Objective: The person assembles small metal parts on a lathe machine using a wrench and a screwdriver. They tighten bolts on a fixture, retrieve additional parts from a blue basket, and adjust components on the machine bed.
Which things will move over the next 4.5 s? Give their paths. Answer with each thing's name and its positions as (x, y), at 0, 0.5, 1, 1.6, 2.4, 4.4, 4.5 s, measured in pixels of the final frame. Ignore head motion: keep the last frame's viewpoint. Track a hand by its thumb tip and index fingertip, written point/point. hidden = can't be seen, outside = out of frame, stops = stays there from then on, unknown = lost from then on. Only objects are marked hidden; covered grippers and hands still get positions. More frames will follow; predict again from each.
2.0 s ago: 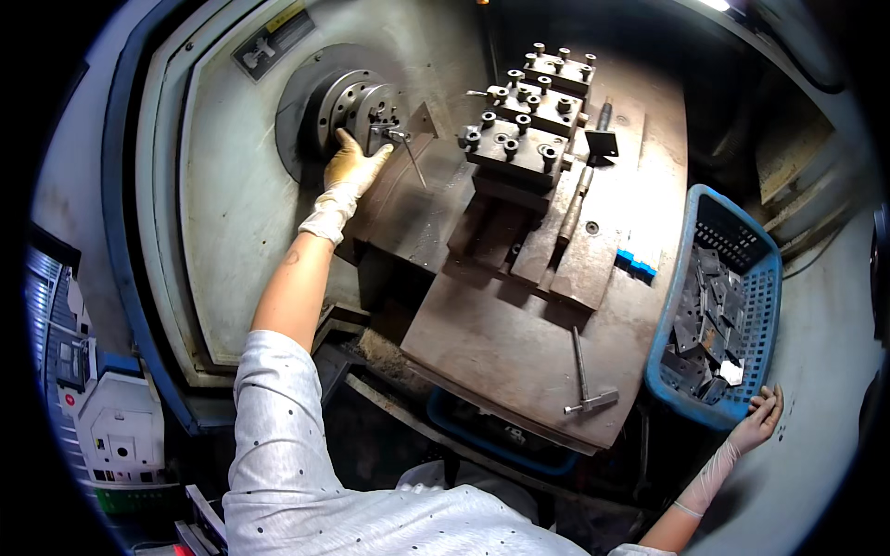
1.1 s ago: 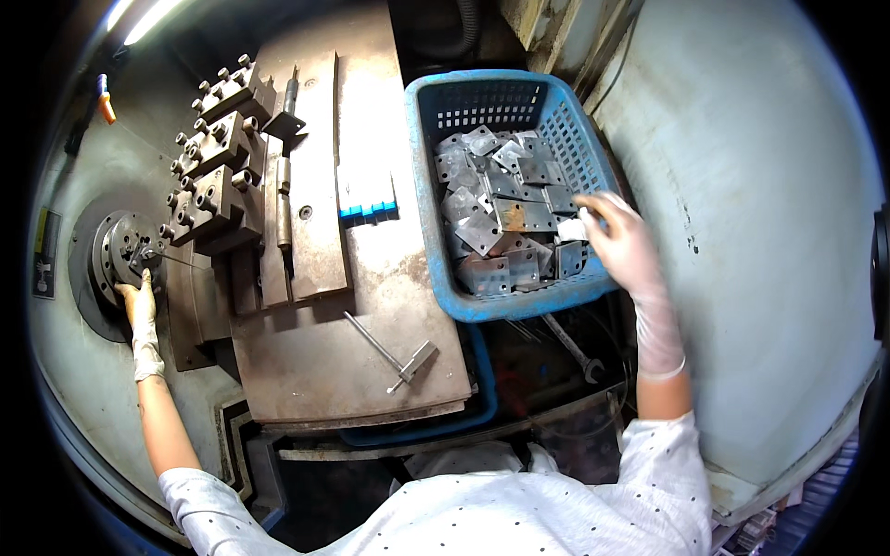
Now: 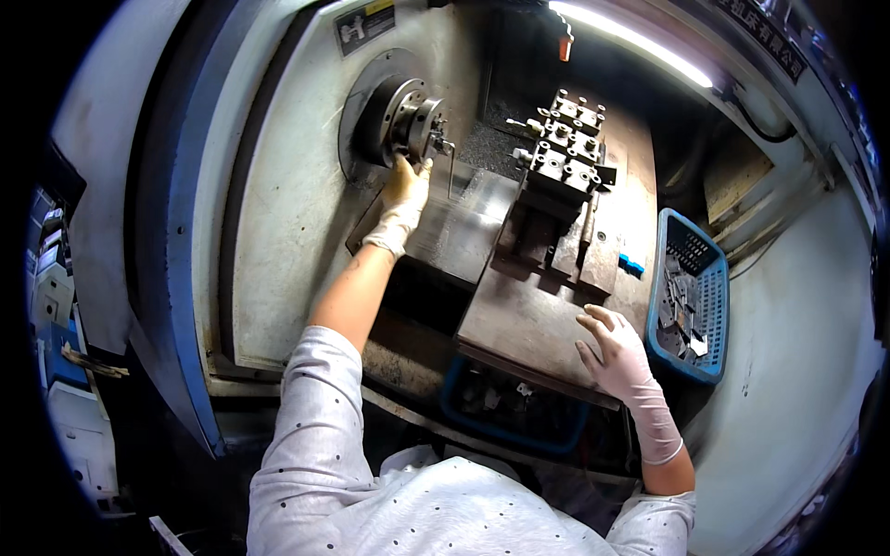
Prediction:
L-shaped hex key: (452, 170) (454, 165) (455, 167) (471, 183) (603, 318) (552, 306) (552, 306)
large open-end wrench: (628, 431) (628, 431) (628, 431) (628, 431) (628, 431) (503, 301) (498, 291)
left hand: (431, 160)/(394, 152) (461, 169)/(455, 163) (457, 179)/(452, 179) (476, 199)/(469, 194) (581, 325)/(582, 315) (516, 276)/(518, 280) (509, 262)/(512, 270)
right hand: (583, 344)/(585, 318) (560, 387)/(564, 360) (573, 400)/(581, 377) (555, 418)/(564, 392) (613, 475)/(622, 463) (478, 417)/(511, 353) (469, 404)/(502, 343)

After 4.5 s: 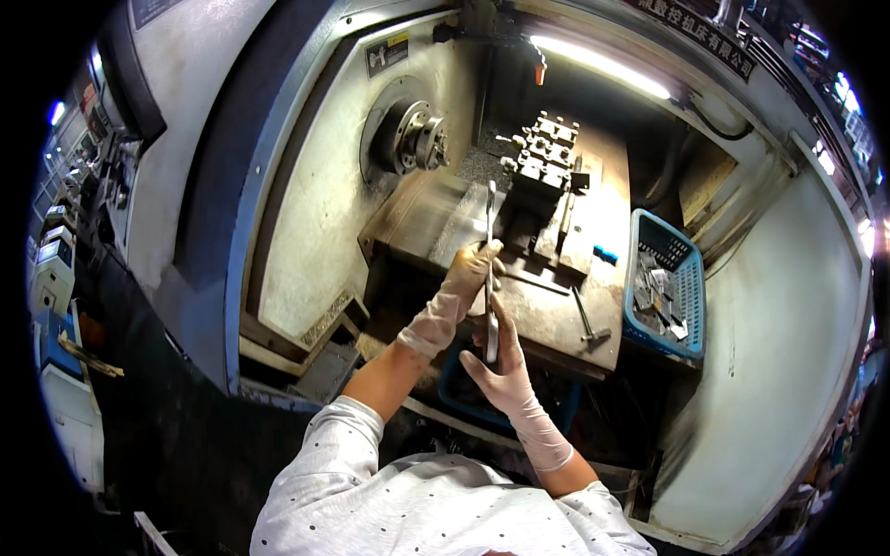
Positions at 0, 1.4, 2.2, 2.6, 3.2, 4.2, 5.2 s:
large open-end wrench: (489, 272) (480, 237) (488, 234) (490, 230) (514, 216) (471, 176) (524, 123)
left hand: (497, 242)/(500, 252) (493, 203)/(500, 213) (474, 235)/(503, 247) (480, 250)/(500, 261) (489, 194)/(505, 221) (443, 181)/(457, 181) (525, 140)/(519, 140)
right hand: (466, 354)/(492, 300) (454, 276)/(470, 244) (486, 258)/(473, 262) (482, 249)/(476, 275) (533, 206)/(509, 222) (481, 153)/(485, 141) (519, 47)/(527, 52)

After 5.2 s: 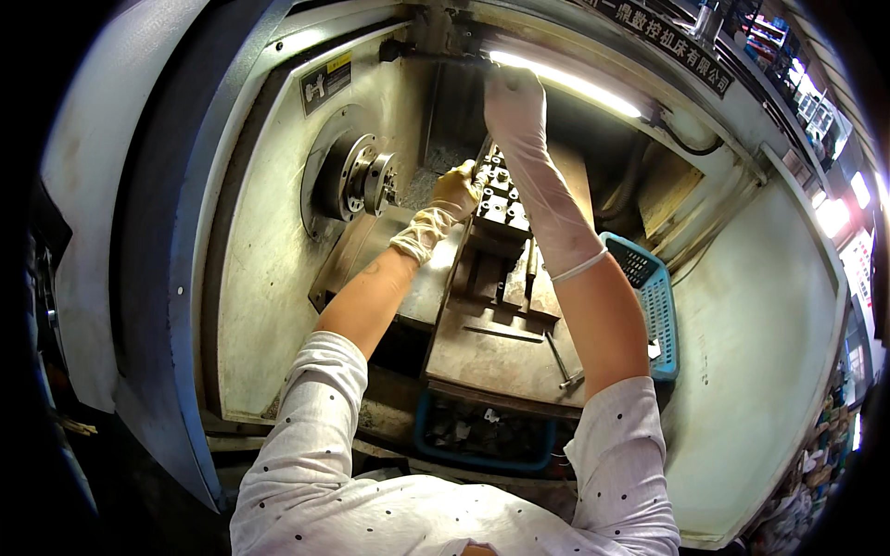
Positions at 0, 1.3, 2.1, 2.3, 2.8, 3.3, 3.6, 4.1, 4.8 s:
large open-end wrench: (484, 153) (481, 135) (437, 227) (438, 241) (447, 272) (471, 240) (453, 198) (466, 151) (470, 143)
left hand: (485, 172)/(477, 170) (465, 227)/(436, 188) (471, 241)/(456, 209) (463, 240)/(455, 210) (459, 231)/(458, 204) (468, 220)/(461, 191) (467, 209)/(460, 184) (468, 219)/(450, 185) (459, 214)/(451, 182)
right hand: (486, 68)/(494, 73) (488, 49)/(495, 48) (372, 266)/(375, 232) (370, 303)/(372, 276) (417, 338)/(427, 319) (460, 274)/(486, 233) (448, 188)/(479, 134) (462, 69)/(471, 57) (473, 48)/(481, 54)

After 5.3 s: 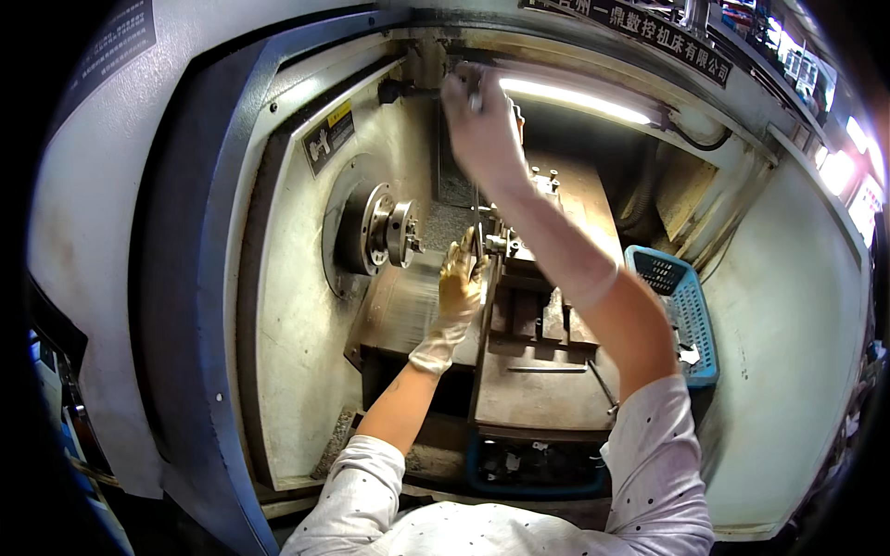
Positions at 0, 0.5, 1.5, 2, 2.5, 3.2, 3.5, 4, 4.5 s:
large open-end wrench: (477, 199) (484, 316) (478, 323) (485, 323) (471, 326) (487, 320) (488, 321) (478, 261) (497, 195)
left hand: (482, 261)/(472, 230) (484, 284)/(479, 260) (478, 277)/(474, 257) (474, 276)/(478, 256) (463, 268)/(473, 249) (471, 290)/(472, 296) (473, 283)/(474, 291) (465, 235)/(462, 216) (479, 253)/(472, 232)
right hand: (447, 91)/(468, 81) (423, 396)/(422, 387) (454, 402)/(463, 390) (466, 386)/(484, 360) (461, 377)/(467, 345) (491, 403)/(502, 368) (466, 436)/(496, 381) (473, 272)/(528, 223) (500, 105)/(512, 116)

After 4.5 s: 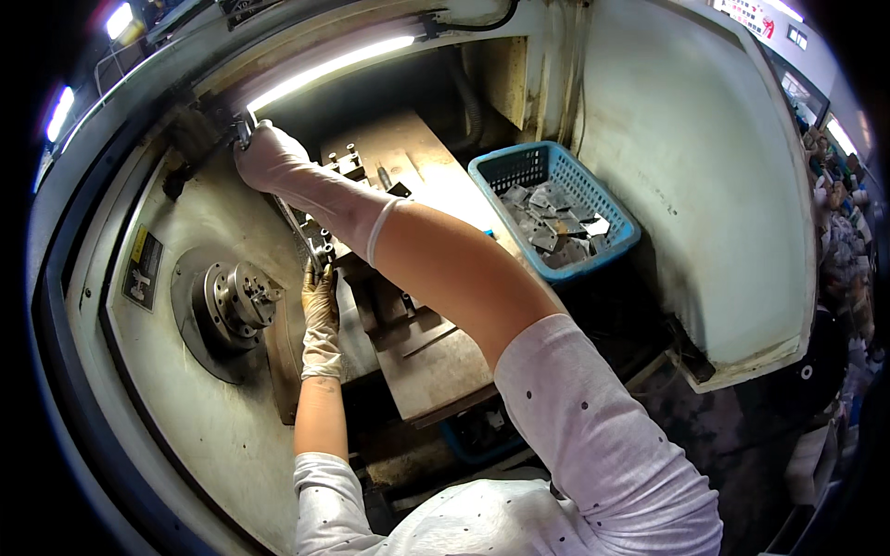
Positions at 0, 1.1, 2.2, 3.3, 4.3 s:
large open-end wrench: (289, 220) (640, 344) (622, 338) stops
dark square metal plate with holes: hidden (562, 200) (562, 200) (554, 205) (642, 262)
left hand: (328, 268)/(315, 253) (297, 261)/(302, 261) (247, 308)/(250, 298) (269, 293)/(273, 284) (268, 277)/(273, 278)
right hand: (241, 145)/(263, 142) (611, 360)/(604, 350) (645, 212)/(643, 202) (570, 214)/(554, 202) (669, 271)/(612, 263)

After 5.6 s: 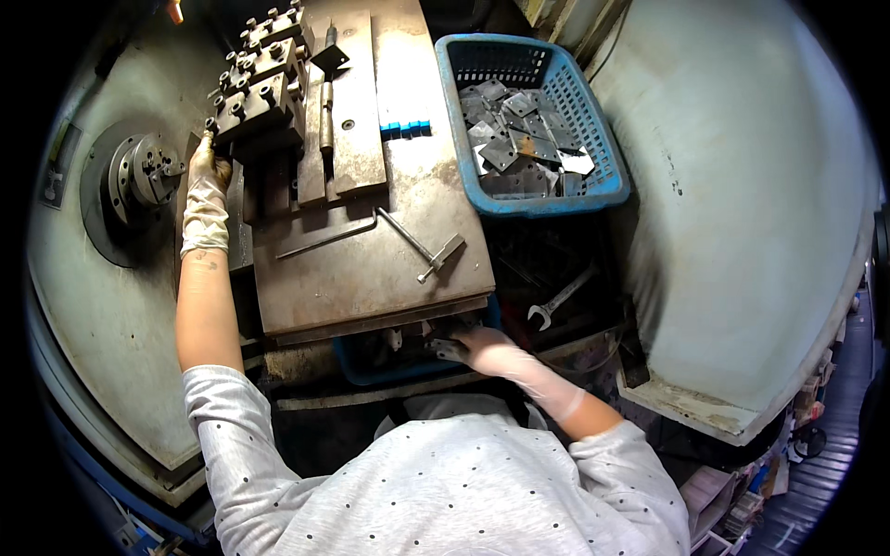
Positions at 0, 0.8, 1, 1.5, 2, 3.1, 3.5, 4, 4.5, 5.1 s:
dark square metal plate with holes: (565, 138) (565, 138) (556, 134) (637, 156) (592, 253) (545, 333) (459, 322) hidden hidden hidden
left hand: (203, 132)/(210, 128) (206, 137)/(212, 131) (200, 144)/(206, 137) (198, 150)/(202, 141) (194, 144)/(201, 136) (195, 141)/(202, 134) (190, 145)/(197, 137) (186, 152)/(193, 147) (192, 146)/(197, 139) (197, 140)/(201, 131)
right hand: (454, 349)/(451, 339) (580, 133)/(565, 108) (573, 152)/(560, 128) (631, 157)/(622, 136) (611, 256)/(582, 247) (545, 356)/(548, 350) (460, 325)/(457, 322) (560, 176)/(560, 173) (553, 126)/(539, 109) (583, 122)/(578, 120)

